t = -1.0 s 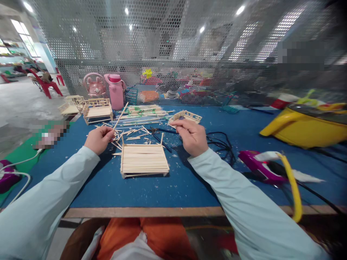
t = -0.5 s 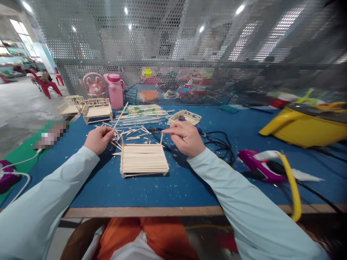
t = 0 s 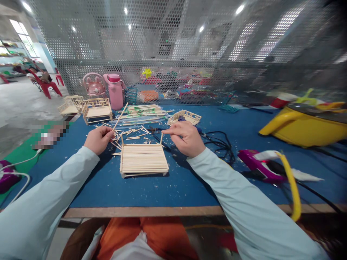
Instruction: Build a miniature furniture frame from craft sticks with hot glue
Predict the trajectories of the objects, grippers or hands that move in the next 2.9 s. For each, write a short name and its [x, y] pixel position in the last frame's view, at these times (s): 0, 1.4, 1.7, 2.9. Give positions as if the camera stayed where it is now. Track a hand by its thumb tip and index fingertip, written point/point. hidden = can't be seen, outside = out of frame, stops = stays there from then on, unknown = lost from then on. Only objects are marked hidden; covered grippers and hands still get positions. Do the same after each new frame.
right hand: [172, 133]/[161, 134] [172, 134]/[161, 134] [172, 134]/[161, 134] [162, 137]/[160, 136]

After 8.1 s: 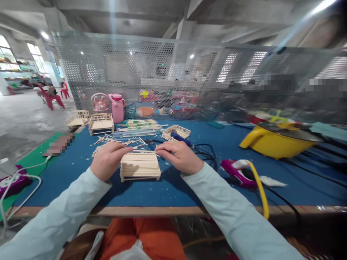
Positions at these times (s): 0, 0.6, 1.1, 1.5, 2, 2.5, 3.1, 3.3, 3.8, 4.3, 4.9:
long wooden craft stick: [142, 151] [140, 141] [141, 142] [142, 142] [142, 144] [142, 144] [141, 144] [141, 144] [149, 135] [148, 144] [148, 144]
left hand: [124, 152]/[132, 149] [115, 142]/[118, 139] [121, 142]/[122, 141] [120, 143]/[123, 141] [121, 144]/[123, 143] [121, 144]/[123, 143] [121, 144]/[123, 143] [121, 143]/[123, 143] [121, 142]/[121, 137] [128, 154]/[126, 142] [128, 155]/[125, 143]
right hand: [158, 150]/[154, 152] [162, 141]/[160, 143] [161, 141]/[159, 141] [164, 141]/[162, 142] [163, 144]/[161, 146] [162, 144]/[160, 146] [162, 144]/[160, 147] [161, 145]/[160, 147] [163, 140]/[160, 140] [155, 148]/[155, 149] [154, 148]/[156, 151]

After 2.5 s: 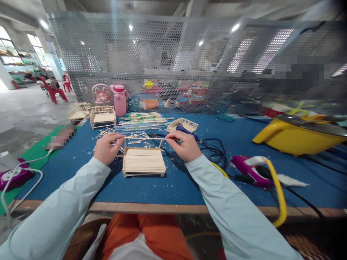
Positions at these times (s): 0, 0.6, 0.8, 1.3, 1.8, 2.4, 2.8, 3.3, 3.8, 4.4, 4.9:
long wooden craft stick: [145, 139] [145, 138] [145, 138] [153, 129] [152, 138] [153, 139] [159, 131] [155, 133] [153, 140] stops
left hand: [123, 138]/[125, 137] [123, 138]/[125, 137] [123, 138]/[125, 137] [123, 136]/[124, 131] [131, 149]/[128, 136] [130, 149]/[128, 137] [130, 148]/[128, 136] [129, 143]/[126, 136] [129, 146]/[128, 141] stops
right hand: [167, 139]/[165, 141] [167, 139]/[166, 141] [166, 139]/[165, 141] [169, 134]/[166, 134] [160, 142]/[160, 144] [159, 143]/[161, 146] [164, 141]/[164, 133] [166, 140]/[166, 139] [158, 144]/[159, 145] stops

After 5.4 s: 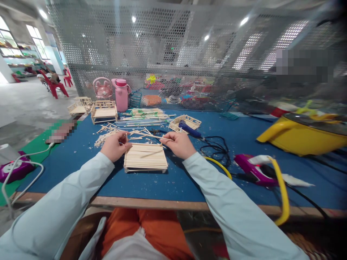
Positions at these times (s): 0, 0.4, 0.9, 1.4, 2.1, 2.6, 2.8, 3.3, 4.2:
long wooden craft stick: [155, 136] [168, 127] [184, 108] [174, 115] [172, 114] [172, 114] [172, 114] [172, 115] [160, 125]
left hand: [131, 144]/[130, 138] [129, 141]/[127, 131] [163, 145]/[163, 144] [162, 141]/[162, 143] [163, 141]/[161, 143] [162, 141]/[161, 144] [163, 141]/[161, 143] [162, 142]/[161, 144] [114, 128]/[115, 125]
right hand: [160, 140]/[162, 143] [169, 134]/[171, 130] [171, 129]/[169, 133] [162, 135]/[160, 136] [162, 134]/[161, 137] [162, 135]/[161, 137] [162, 135]/[161, 137] [162, 134]/[162, 132] [178, 127]/[175, 128]

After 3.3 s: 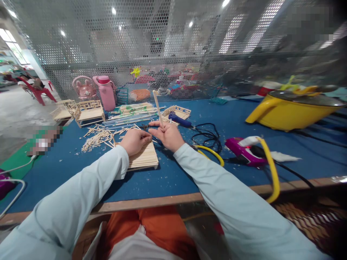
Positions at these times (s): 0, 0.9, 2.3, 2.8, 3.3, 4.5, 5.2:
long wooden craft stick: [158, 108] [147, 119] [135, 130] [134, 130] [133, 130] [122, 111] [159, 194]
blue-handled pliers: [147, 129] [147, 129] [147, 129] [147, 129] [147, 129] [151, 129] [186, 104]
left hand: [151, 137]/[151, 139] [98, 129]/[100, 126] [112, 134]/[115, 132] [112, 134]/[114, 132] [110, 133]/[110, 128] [118, 119]/[124, 124] [145, 195]/[157, 198]
right hand: [149, 129]/[150, 127] [165, 120]/[163, 120] [158, 128]/[157, 129] [157, 128]/[156, 129] [155, 128]/[154, 129] [157, 140]/[158, 140] [214, 126]/[209, 134]

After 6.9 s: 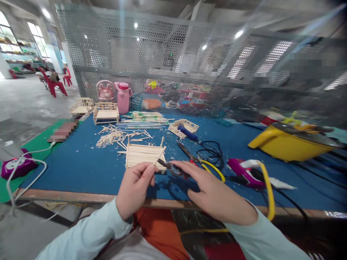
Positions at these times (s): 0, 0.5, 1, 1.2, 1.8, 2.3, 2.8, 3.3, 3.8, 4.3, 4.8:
long wooden craft stick: [158, 159] [161, 164] [161, 172] [169, 187] [172, 200] [162, 152] [155, 123] [154, 151] [152, 151] [149, 146] [149, 147]
blue-handled pliers: [177, 170] [173, 178] [171, 165] [190, 151] [168, 144] [166, 139] stops
red-and-yellow-handled scissors: [201, 163] [201, 163] [201, 163] [201, 163] [201, 163] [201, 163] [201, 163] [201, 163] [201, 166] [219, 178] [180, 163]
left hand: [155, 163]/[157, 176] [160, 172]/[160, 184] [163, 171]/[166, 188] [172, 188]/[179, 199] [166, 199]/[173, 209] [152, 154]/[166, 143] [121, 119]/[124, 116] [142, 152]/[148, 145] [143, 152]/[143, 161] [141, 150]/[141, 152] [139, 152]/[140, 153]
right hand: [193, 189]/[168, 162] [187, 192]/[163, 168] [185, 178]/[175, 156] [193, 162]/[186, 149] [165, 139]/[172, 139] [173, 148]/[166, 143] [173, 129]/[168, 130] [172, 152]/[161, 151] [196, 162]/[198, 155] [215, 177]/[207, 167] [177, 169]/[168, 155]

